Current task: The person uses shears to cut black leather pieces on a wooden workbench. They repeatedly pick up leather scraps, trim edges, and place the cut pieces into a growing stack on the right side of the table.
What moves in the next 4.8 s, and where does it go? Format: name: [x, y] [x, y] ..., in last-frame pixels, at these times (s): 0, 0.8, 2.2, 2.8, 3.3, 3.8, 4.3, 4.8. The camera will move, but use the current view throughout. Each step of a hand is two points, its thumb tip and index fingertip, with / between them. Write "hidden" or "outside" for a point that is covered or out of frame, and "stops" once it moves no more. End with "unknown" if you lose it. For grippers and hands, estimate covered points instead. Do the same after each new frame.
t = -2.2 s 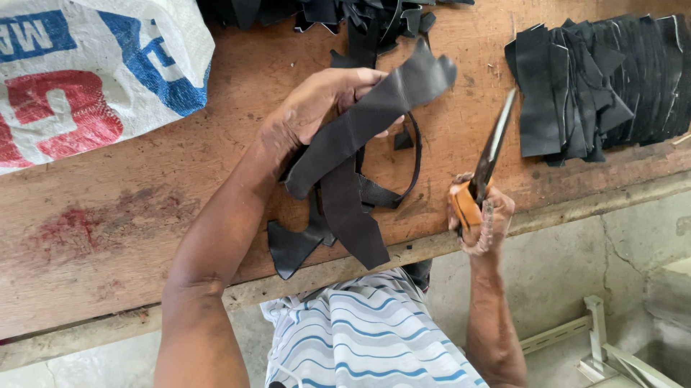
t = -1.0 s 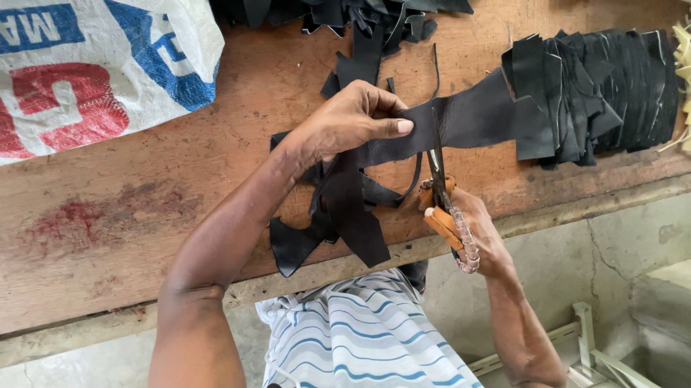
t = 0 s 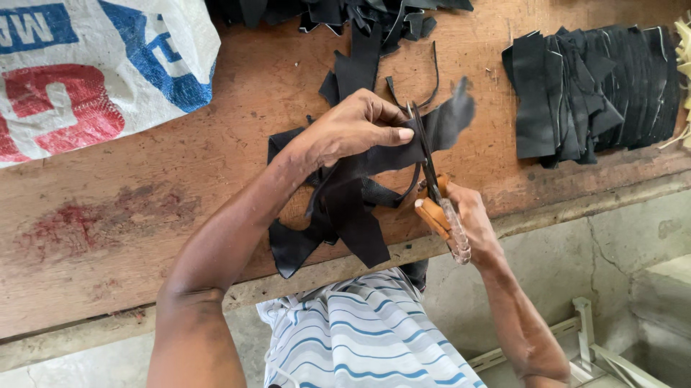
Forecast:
shears with orange wrapped handles: [434, 185] [483, 176] [450, 203] [467, 182] [500, 173] [475, 187] [457, 180] [459, 178]
wide black leather strip: [378, 158] [317, 119] [398, 32] [426, 70] [465, 122] [448, 41] stops
short notched black leather offcut: [449, 119] [421, 116] hidden hidden hidden hidden hidden hidden
left hand: [408, 138]/[412, 133] [382, 113]/[397, 84] [366, 33]/[377, 39] [391, 72]/[401, 62] [413, 177]/[448, 137] [447, 98]/[458, 55] [454, 108]/[454, 41] [458, 108]/[452, 39]
right hand: [422, 202]/[425, 202] [477, 181]/[462, 174] [436, 219]/[429, 213] [465, 193]/[448, 193] [507, 172]/[480, 170] [463, 205]/[447, 196] [439, 194]/[438, 189] [443, 191]/[442, 177]

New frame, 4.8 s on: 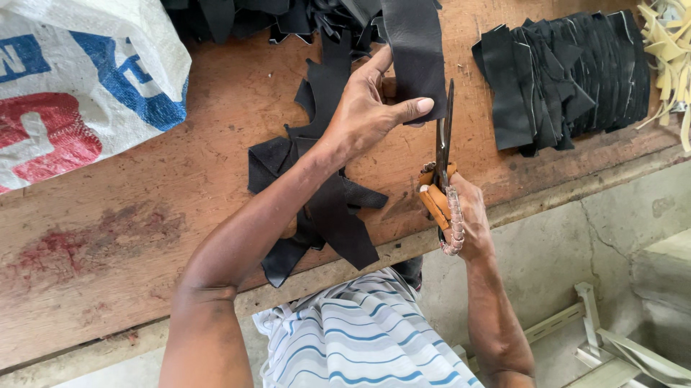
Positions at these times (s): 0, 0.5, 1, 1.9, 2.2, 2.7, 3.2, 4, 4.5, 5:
wide black leather strip: [416, 43] [415, 44] [414, 41] [411, 41] [414, 45] [417, 48] [419, 52] [429, 57] [429, 61] [421, 69]
left hand: [432, 106]/[420, 40] [426, 101]/[420, 47] [427, 100]/[418, 40] [425, 104]/[417, 48] [423, 108]/[413, 47] [428, 109]/[422, 51] [426, 99]/[415, 48] [435, 107]/[427, 55] [431, 109]/[422, 57] [424, 91]/[425, 57]
right hand: [427, 189]/[426, 175] [425, 187]/[424, 177] [426, 184]/[422, 181] [426, 180]/[420, 178] [428, 175]/[420, 174] [425, 182]/[420, 180] [425, 188]/[419, 185] [435, 171]/[426, 172] [434, 178]/[426, 179] [425, 186]/[422, 185]

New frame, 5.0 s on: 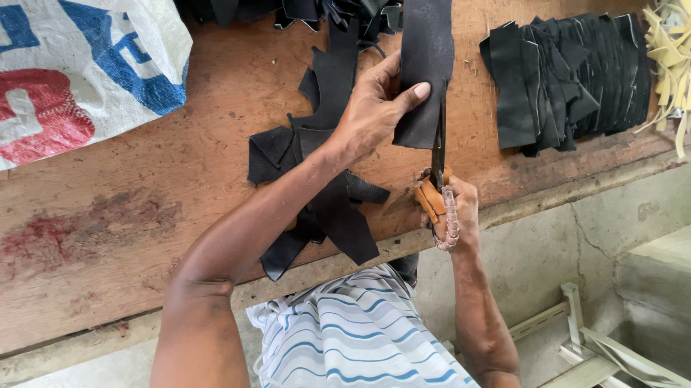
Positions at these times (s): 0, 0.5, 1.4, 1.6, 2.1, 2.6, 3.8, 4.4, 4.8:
shears with orange wrapped handles: [437, 175] [449, 168] [447, 167] [448, 165] [452, 162] [454, 166] [460, 161] [468, 182] [468, 176]
wide black leather strip: [426, 65] [444, 74] [445, 70] [447, 68] [453, 74] [454, 78] [462, 92] [458, 101] [465, 94]
left hand: [428, 87]/[431, 52] [439, 99]/[445, 61] [436, 95]/[446, 68] [437, 90]/[445, 85] [439, 98]/[451, 95] [440, 100]/[450, 101] [449, 109]/[459, 114] [449, 108]/[447, 105] [453, 108]/[462, 110]
right hand: [424, 183]/[420, 183] [435, 170]/[428, 174] [435, 176]/[425, 180] [437, 171]/[427, 173] [442, 166]/[433, 175] [443, 174]/[436, 182] [447, 167]/[439, 176] [452, 171]/[436, 178] [456, 169]/[436, 167]

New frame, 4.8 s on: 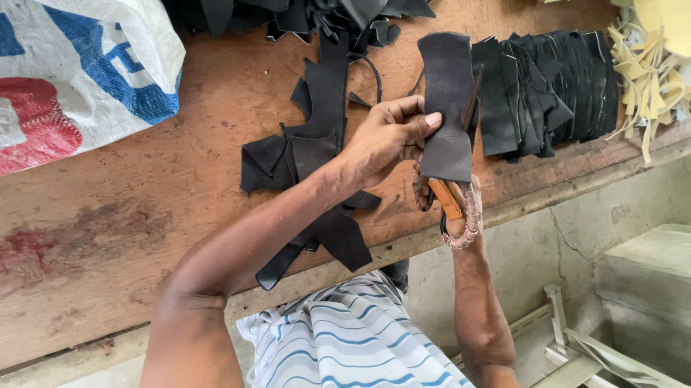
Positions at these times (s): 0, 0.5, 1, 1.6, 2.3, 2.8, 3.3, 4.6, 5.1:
shears with orange wrapped handles: [453, 183] [449, 179] [447, 175] [446, 219] [447, 217] [446, 215] [456, 209] [449, 177] [444, 178]
wide black leather strip: [448, 105] [443, 104] [440, 100] [439, 134] [436, 130] [433, 130] [430, 140] [425, 145] [418, 148]
long narrow leather trimming: [474, 124] [470, 125] [467, 127] [462, 134] [459, 135] [458, 137] [457, 149] [451, 145] [450, 149]
left hand: [438, 118]/[445, 120] [432, 123]/[441, 115] [431, 121]/[440, 116] [431, 113]/[440, 111] [427, 112]/[433, 121] [426, 113]/[431, 119] [426, 104]/[437, 105] [427, 103]/[429, 121] [424, 107]/[433, 115]
right hand: [442, 177]/[422, 175] [436, 176]/[423, 176] [437, 181]/[425, 176] [430, 190]/[418, 193] [428, 193]/[427, 205] [433, 186]/[425, 204] [433, 190]/[425, 200] [429, 180]/[435, 188] [432, 186]/[432, 198]

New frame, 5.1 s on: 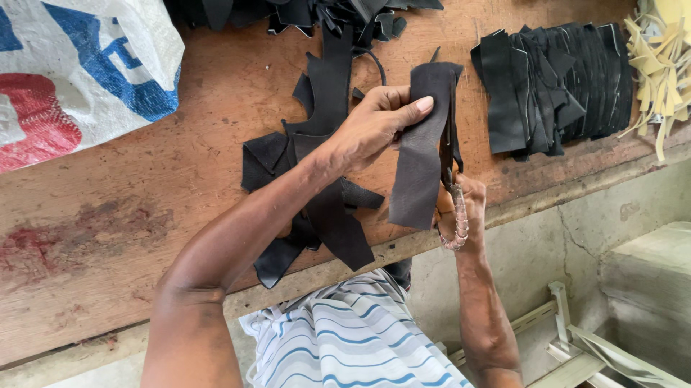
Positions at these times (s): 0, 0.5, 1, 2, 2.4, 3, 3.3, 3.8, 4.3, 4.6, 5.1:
shears with orange wrapped handles: [449, 175] [446, 172] [439, 167] [484, 196] [474, 192] [479, 197] [483, 195] [465, 181] [464, 175] [458, 173] [465, 176]
wide black leather strip: [423, 143] [424, 158] [412, 155] [491, 68] [446, 93] [489, 122] [481, 81] [496, 93] stops
thin tapered leather trimming: hidden hidden hidden [437, 82] [437, 82] [437, 82] [437, 82] [437, 82] [437, 82] [437, 82] [435, 62]
long narrow leather trimming: [456, 145] [454, 156] [447, 149] [431, 132] [431, 132] [431, 132] [431, 132] [431, 132] [416, 149] hidden hidden
left hand: [430, 102]/[439, 110] [434, 99]/[443, 101] [427, 106]/[437, 103] [463, 141]/[528, 116] [433, 134]/[448, 109] [449, 110]/[495, 79] [472, 155]/[476, 81] [388, 140]/[372, 79] [391, 122]/[395, 128] [372, 1]/outside [362, 73]/[378, 79]
right hand: [437, 183]/[437, 194] [434, 171]/[428, 170] [431, 174]/[423, 167] [490, 209]/[460, 194] [491, 212]/[450, 195] [489, 218]/[453, 197] [493, 215]/[456, 194] [457, 187]/[442, 182] [466, 182]/[436, 178] [463, 178]/[437, 172] [464, 185]/[440, 178]

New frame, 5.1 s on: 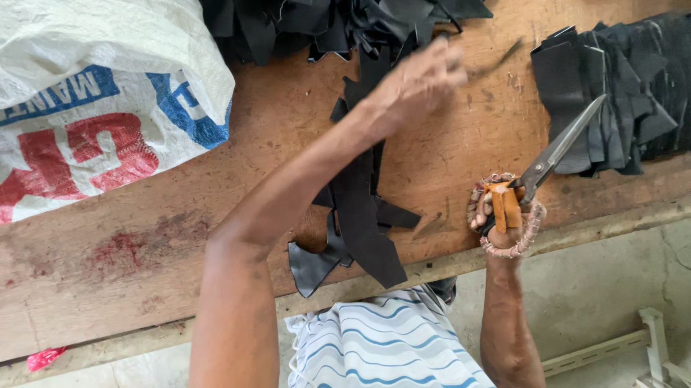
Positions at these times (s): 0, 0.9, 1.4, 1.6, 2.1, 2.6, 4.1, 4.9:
shears with orange wrapped handles: [528, 183] [531, 180] [499, 191] [490, 199] [480, 198] [449, 212] [439, 212] [481, 187]
large jagged black leather scrap: [365, 86] [370, 102] [374, 77] [347, 55] [354, 26] hidden [407, 70] [466, 109]
curved black leather strip: [358, 219] [358, 219] [362, 195] [356, 171] [362, 157] stops
black leather scrap with flared end: [313, 264] [313, 264] [309, 233] [312, 218] [374, 216] stops
black leather strip with folded end: [326, 196] [326, 196] [320, 185] [317, 182] [329, 181] stops
thin tapered leather trimming: [491, 67] [484, 30] stops
left hand: [414, 76]/[431, 81] [379, 138]/[361, 95] [384, 55]/[373, 46] [346, 11]/outside [372, 41]/[383, 22] outside [356, 74]/[370, 82] [439, 109]/[454, 75]
right hand: [527, 193]/[498, 184] [547, 199]/[503, 182] [481, 199]/[476, 189] [470, 209]/[468, 199] [459, 210]/[459, 199] [444, 230]/[424, 216] [448, 230]/[423, 227] [461, 205]/[458, 186]

